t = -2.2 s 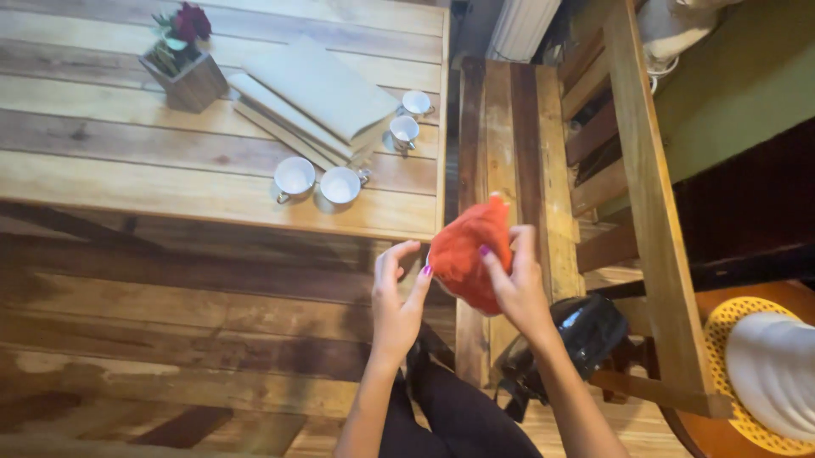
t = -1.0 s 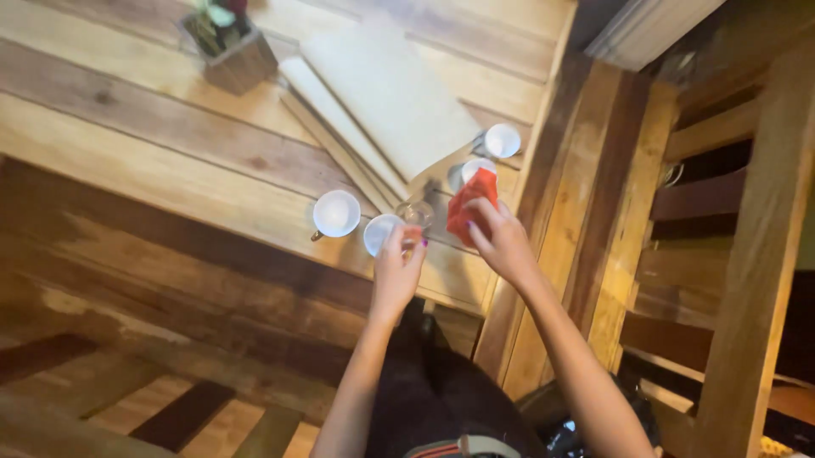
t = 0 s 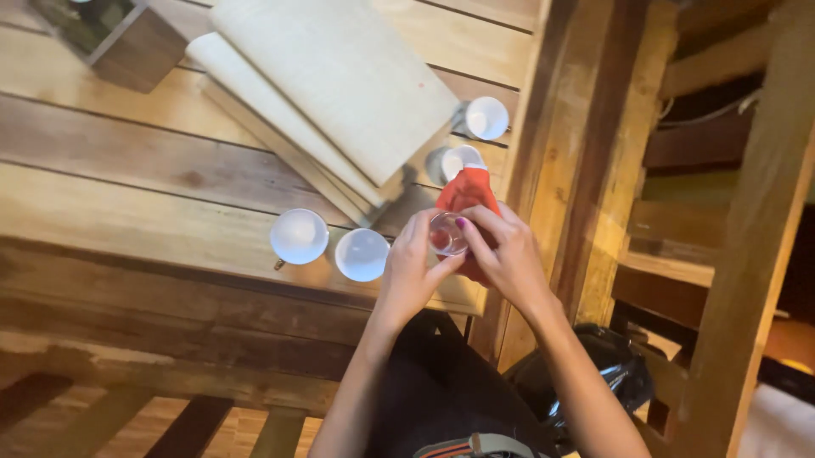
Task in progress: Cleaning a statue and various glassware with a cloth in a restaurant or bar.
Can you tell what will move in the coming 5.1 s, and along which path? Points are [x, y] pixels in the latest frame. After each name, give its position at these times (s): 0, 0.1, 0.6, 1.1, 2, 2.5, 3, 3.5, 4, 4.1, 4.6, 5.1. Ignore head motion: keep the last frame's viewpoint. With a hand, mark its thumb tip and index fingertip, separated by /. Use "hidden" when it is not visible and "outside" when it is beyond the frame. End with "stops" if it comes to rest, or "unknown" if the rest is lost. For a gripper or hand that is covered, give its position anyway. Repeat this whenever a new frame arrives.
orange-red cleaning cloth: [467, 201] [496, 214] [619, 318] [615, 381] [610, 401] [619, 434] outside outside outside outside outside outside
clear shot glass: [447, 234] [473, 247] [603, 337] [627, 401] [619, 414] [637, 446] outside outside outside outside outside outside
left hand: [461, 257]/[442, 213] [485, 265]/[462, 223] [574, 346]/[562, 295] [573, 401]/[595, 353] [574, 411]/[590, 362] [584, 440]/[594, 387] outside/[572, 428] outside outside outside outside outside
right hand: [465, 224]/[465, 216] [496, 238]/[492, 226] [626, 345]/[663, 319] [604, 424]/[603, 380] [595, 432]/[625, 389] [608, 452]/[635, 423] outside/[581, 442] outside outside outside outside outside

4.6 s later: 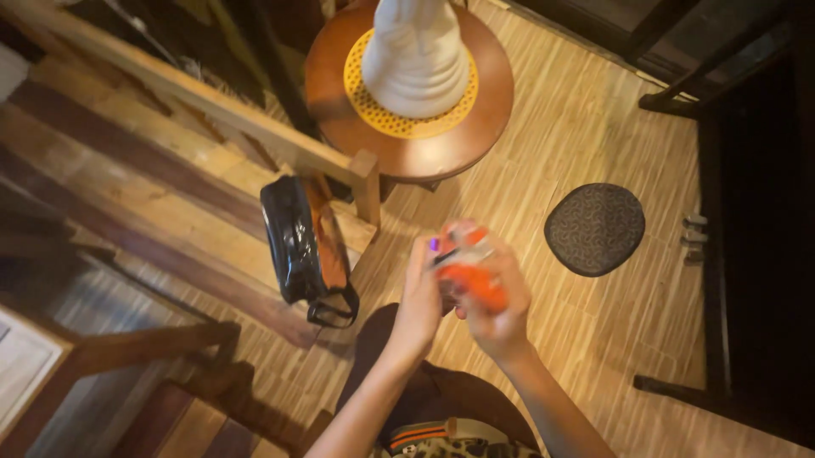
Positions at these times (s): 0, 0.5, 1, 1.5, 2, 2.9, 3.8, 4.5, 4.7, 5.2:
orange-red cleaning cloth: [472, 274] [511, 141] [538, 45] outside outside outside outside outside stops
clear shot glass: [416, 216] [465, 133] [506, 64] outside outside outside outside outside outside outside
left hand: [435, 246]/[453, 249] [499, 164]/[500, 181] [509, 62]/[510, 73] outside outside outside outside outside outside outside
right hand: [448, 292]/[464, 262] [510, 158]/[521, 127] [526, 63]/[528, 43] outside outside outside outside outside outside outside

